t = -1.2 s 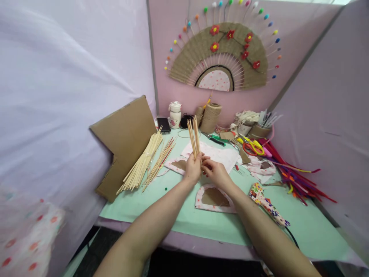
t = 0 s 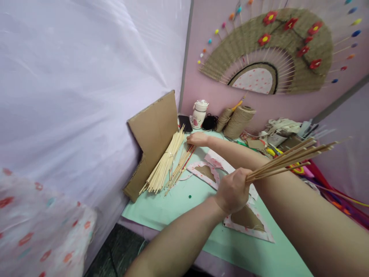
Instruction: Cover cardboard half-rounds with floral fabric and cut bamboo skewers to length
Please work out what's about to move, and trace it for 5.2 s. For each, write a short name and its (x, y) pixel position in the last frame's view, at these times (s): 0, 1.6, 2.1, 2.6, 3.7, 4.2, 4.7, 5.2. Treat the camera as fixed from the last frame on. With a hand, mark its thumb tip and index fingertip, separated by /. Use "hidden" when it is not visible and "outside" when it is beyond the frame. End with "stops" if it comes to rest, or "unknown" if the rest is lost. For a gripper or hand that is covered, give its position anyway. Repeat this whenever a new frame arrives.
bundle of cut bamboo skewers: (277, 165) (241, 170) (234, 166) (238, 169) (257, 163) (256, 163) stops
left hand: (247, 181)/(253, 180) (245, 173)/(244, 178) (238, 167)/(236, 171) (244, 173)/(242, 173) (248, 187)/(248, 192) (247, 188)/(247, 186) (249, 190)/(247, 189) (252, 187)/(246, 188)
right hand: (186, 145)/(187, 147) (261, 144)/(251, 146) (272, 147)/(262, 145) (246, 158)/(238, 153) (251, 165)/(241, 165) (255, 162)/(245, 165) (254, 164)/(243, 167) (251, 165)/(247, 161)

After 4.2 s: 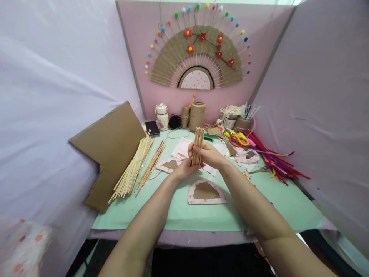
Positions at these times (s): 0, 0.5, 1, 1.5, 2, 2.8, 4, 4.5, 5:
bundle of cut bamboo skewers: (197, 148) (196, 147) (198, 148) (196, 146) (200, 145) (203, 145) (205, 146) (208, 146) (212, 147)
right hand: (189, 148)/(186, 152) (189, 149)/(186, 154) (194, 151)/(193, 148) (201, 148)/(200, 151) (200, 149)/(200, 154) (203, 149)/(202, 151) (203, 150)/(204, 153) (200, 150)/(201, 151) (200, 150)/(201, 154)

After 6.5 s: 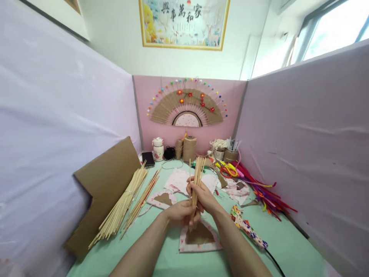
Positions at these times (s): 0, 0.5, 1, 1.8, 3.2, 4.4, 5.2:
bundle of cut bamboo skewers: (195, 189) (171, 178) (182, 182) (166, 197) (161, 196) (188, 208) (173, 210)
fabric-covered cardboard half-round: (199, 236) (195, 236) (196, 221) stops
left hand: (192, 210)/(195, 215) (174, 185)/(175, 184) (184, 194)/(186, 195) (172, 204)/(172, 206) (165, 204)/(166, 205) (192, 224)/(193, 227) (179, 221)/(180, 222)
right hand: (186, 183)/(184, 185) (194, 260)/(180, 234) (198, 201)/(194, 201) (185, 189)/(188, 194) (184, 200)/(187, 200) (186, 209)/(188, 212) (207, 202)/(207, 199)

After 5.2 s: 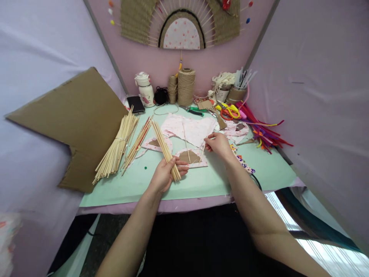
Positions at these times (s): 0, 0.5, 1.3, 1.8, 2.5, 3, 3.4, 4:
bundle of cut bamboo skewers: (166, 152) (164, 151) (157, 136) (158, 136) (154, 137) stops
colorful patterned glue gun: (242, 160) (242, 160) (238, 157) (264, 153) stops
single bamboo skewer: (205, 145) (204, 145) hidden hidden (219, 165) stops
left hand: (173, 160)/(173, 161) (171, 159)/(172, 161) (167, 153)/(165, 155) (168, 153)/(166, 156) (161, 152)/(160, 156) stops
right hand: (202, 142)/(202, 140) (206, 147)/(202, 146) (239, 168)/(246, 170) (264, 160)/(268, 153) (213, 168)/(208, 167) (210, 166)/(205, 162) (208, 166)/(203, 166) (209, 166)/(203, 167)

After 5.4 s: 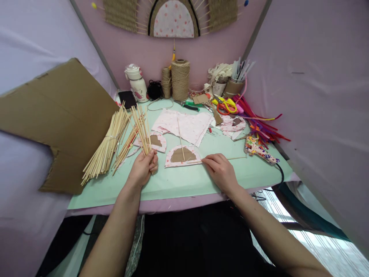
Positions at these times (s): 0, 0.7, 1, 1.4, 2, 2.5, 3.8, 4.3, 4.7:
bundle of cut bamboo skewers: (144, 135) (144, 140) (160, 156) (145, 164) (87, 162) (87, 162) (162, 169) (170, 166) (137, 156)
single bamboo skewer: hidden hidden hidden (170, 127) (147, 160) (144, 166) (148, 169) stops
single bamboo skewer: hidden hidden hidden hidden hidden hidden (170, 162) (185, 174) (201, 153)
left hand: (153, 151)/(151, 155) (157, 158)/(156, 162) (172, 180)/(173, 188) (156, 178)/(160, 180) (118, 172)/(123, 174) (118, 173)/(123, 174) (171, 192)/(176, 198) (173, 189)/(176, 192) (149, 173)/(152, 176)
right hand: (202, 164)/(197, 163) (199, 167)/(195, 165) (168, 175)/(169, 178) (163, 150)/(165, 154) (163, 164)/(159, 167) (162, 166)/(159, 169) (169, 183)/(173, 187) (189, 181)/(179, 183) (203, 152)/(196, 154)

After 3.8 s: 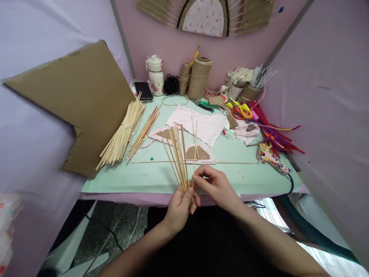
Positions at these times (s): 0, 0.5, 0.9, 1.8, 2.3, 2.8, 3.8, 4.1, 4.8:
bundle of cut bamboo skewers: (180, 164) (188, 162) (157, 147) (156, 147) (157, 146) (157, 147) (182, 153) (174, 153) (203, 144)
single bamboo skewer: (195, 157) (209, 171) (220, 153) (224, 155) (224, 156) (224, 157) (227, 156) stops
left hand: (190, 188)/(192, 194) (191, 185)/(192, 189) (168, 166)/(169, 169) (168, 166)/(169, 169) (168, 167)/(169, 169) (169, 167)/(169, 169) (189, 177)/(190, 181) (184, 174)/(185, 179) (209, 162)/(204, 170)
right hand: (190, 178)/(193, 183) (209, 179)/(198, 180) (220, 153)/(212, 154) (219, 158)/(213, 159) (218, 159)/(213, 159) (219, 160)/(213, 159) (206, 181)/(199, 174) (207, 179)/(202, 177) (205, 161)/(197, 159)

